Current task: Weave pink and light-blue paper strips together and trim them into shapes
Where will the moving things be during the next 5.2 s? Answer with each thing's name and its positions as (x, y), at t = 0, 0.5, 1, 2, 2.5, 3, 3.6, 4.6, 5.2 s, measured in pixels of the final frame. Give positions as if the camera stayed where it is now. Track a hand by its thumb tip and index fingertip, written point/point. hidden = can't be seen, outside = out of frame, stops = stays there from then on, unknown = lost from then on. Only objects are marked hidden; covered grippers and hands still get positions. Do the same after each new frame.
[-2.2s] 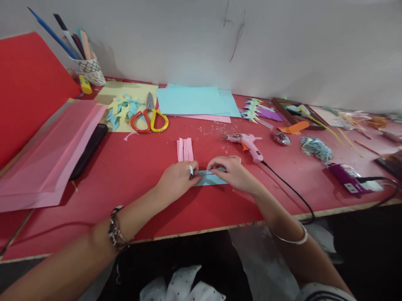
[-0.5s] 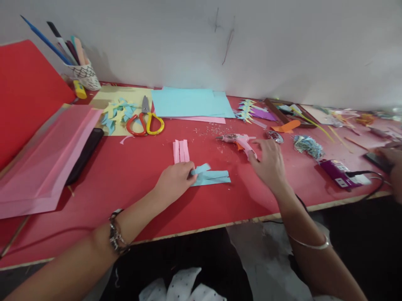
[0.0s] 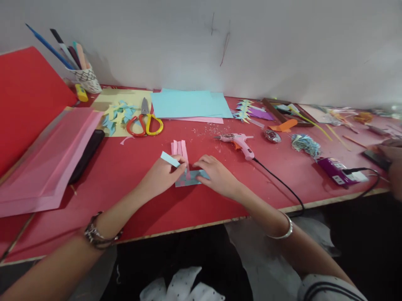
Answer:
pink hot glue gun: (239, 141) (239, 141) (239, 141) (239, 141) (239, 141) (239, 141) (239, 141) (233, 151) (219, 162)
left hand: (186, 164)/(185, 171) (182, 178)/(189, 180) (181, 180)/(188, 181) (180, 179)/(191, 181) (180, 177)/(192, 180) (177, 178)/(193, 179) (176, 179)/(192, 180) (178, 172)/(181, 179) (174, 167)/(178, 174)
right hand: (197, 176)/(193, 170) (198, 175)/(195, 171) (199, 177)/(197, 174) (195, 170)/(201, 175) (194, 170)/(201, 174) (206, 167)/(211, 173) (230, 159)/(235, 165) (229, 167)/(237, 158) (220, 175)/(224, 165)

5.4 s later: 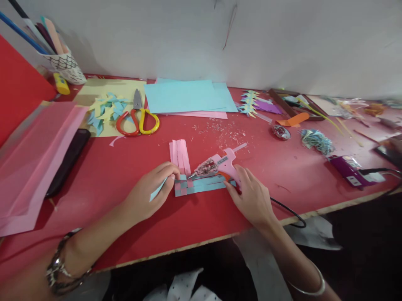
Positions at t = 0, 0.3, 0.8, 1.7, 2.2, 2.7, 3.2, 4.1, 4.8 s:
pink hot glue gun: (224, 165) (226, 164) (236, 164) (260, 162) (273, 159) (248, 139) stops
left hand: (173, 174)/(177, 182) (173, 175)/(177, 181) (173, 175)/(177, 180) (173, 175)/(178, 181) (173, 175)/(178, 181) (176, 176)/(179, 181) (179, 183)/(182, 184) (179, 187)/(189, 186) (181, 187)/(188, 187)
right hand: (226, 179)/(230, 168) (230, 178)/(232, 169) (241, 177)/(242, 169) (264, 178)/(264, 169) (274, 174)/(275, 168) (240, 149)/(243, 142) (200, 163)/(196, 163) (226, 169)/(221, 167) (226, 170)/(221, 167)

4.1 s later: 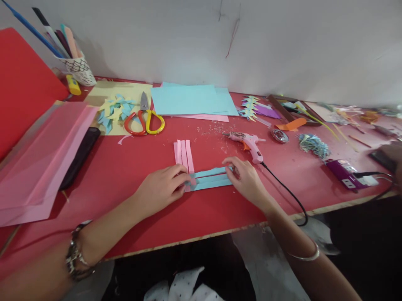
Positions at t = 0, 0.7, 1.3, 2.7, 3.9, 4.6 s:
left hand: (183, 184)/(192, 183) (185, 184)/(191, 184) (182, 184)/(190, 183) (185, 184)/(190, 184) (172, 170)/(174, 154) (186, 177)/(185, 160)
right hand: (228, 168)/(222, 166) (228, 170)/(222, 167) (212, 180)/(206, 177) (231, 178)/(230, 171) (200, 199)/(198, 185) (207, 192)/(196, 180)

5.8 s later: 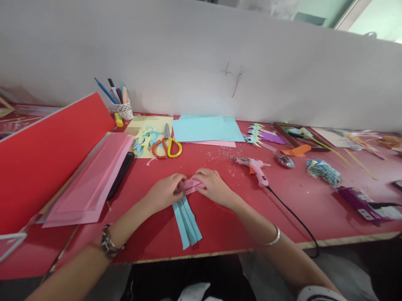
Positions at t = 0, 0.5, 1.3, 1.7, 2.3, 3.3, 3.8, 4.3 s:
pink hot glue gun: (256, 166) (256, 166) (256, 166) (256, 166) (241, 162) (209, 177) (216, 176) (227, 174)
left hand: (182, 191)/(185, 185) (188, 189)/(186, 187) (178, 181)/(175, 189) (177, 180)/(175, 193) (172, 180)/(171, 193) (172, 180)/(175, 192) (172, 180)/(172, 193) (173, 180)/(175, 192)
right hand: (195, 187)/(191, 182) (197, 182)/(193, 185) (218, 165)/(213, 162) (258, 178)/(262, 177) (239, 177)/(242, 177) (213, 189)/(214, 181) (222, 186)/(222, 179) (233, 184)/(233, 177)

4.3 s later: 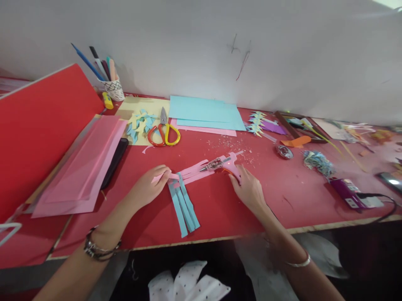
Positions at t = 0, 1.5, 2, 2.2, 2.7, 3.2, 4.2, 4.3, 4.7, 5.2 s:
pink hot glue gun: (227, 164) (261, 161) stops
left hand: (172, 171)/(174, 182) (172, 172)/(171, 184) (180, 183)/(179, 177) (179, 183)/(178, 176) (179, 185)/(180, 178) stops
right hand: (232, 174)/(233, 167) (255, 167)/(263, 166) (179, 165)/(182, 153) (199, 158)/(198, 153) (213, 163)/(205, 165) (194, 184)/(186, 180) (196, 183)/(194, 178) (196, 183)/(194, 178) (204, 176)/(201, 175) (210, 173)/(208, 173)

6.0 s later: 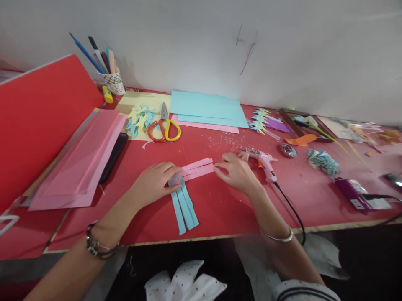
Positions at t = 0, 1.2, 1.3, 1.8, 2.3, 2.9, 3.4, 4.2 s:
woven pink and light-blue paper strips: (182, 179) (180, 179) (179, 178) (181, 179) (193, 182) (202, 176) (206, 146) (197, 186)
left hand: (180, 183)/(181, 174) (180, 180)/(179, 163) (177, 175)/(175, 164) (178, 177)/(174, 176) (196, 180)/(198, 164) (198, 184)/(199, 163) (182, 165)/(176, 141) (194, 216)/(198, 196)
right hand: (215, 167)/(214, 169) (197, 180)/(197, 171) (204, 171)/(203, 167) (213, 163)/(209, 164) (197, 177)/(195, 174) (208, 166)/(209, 173) (218, 140)/(212, 148) (220, 187)/(214, 184)

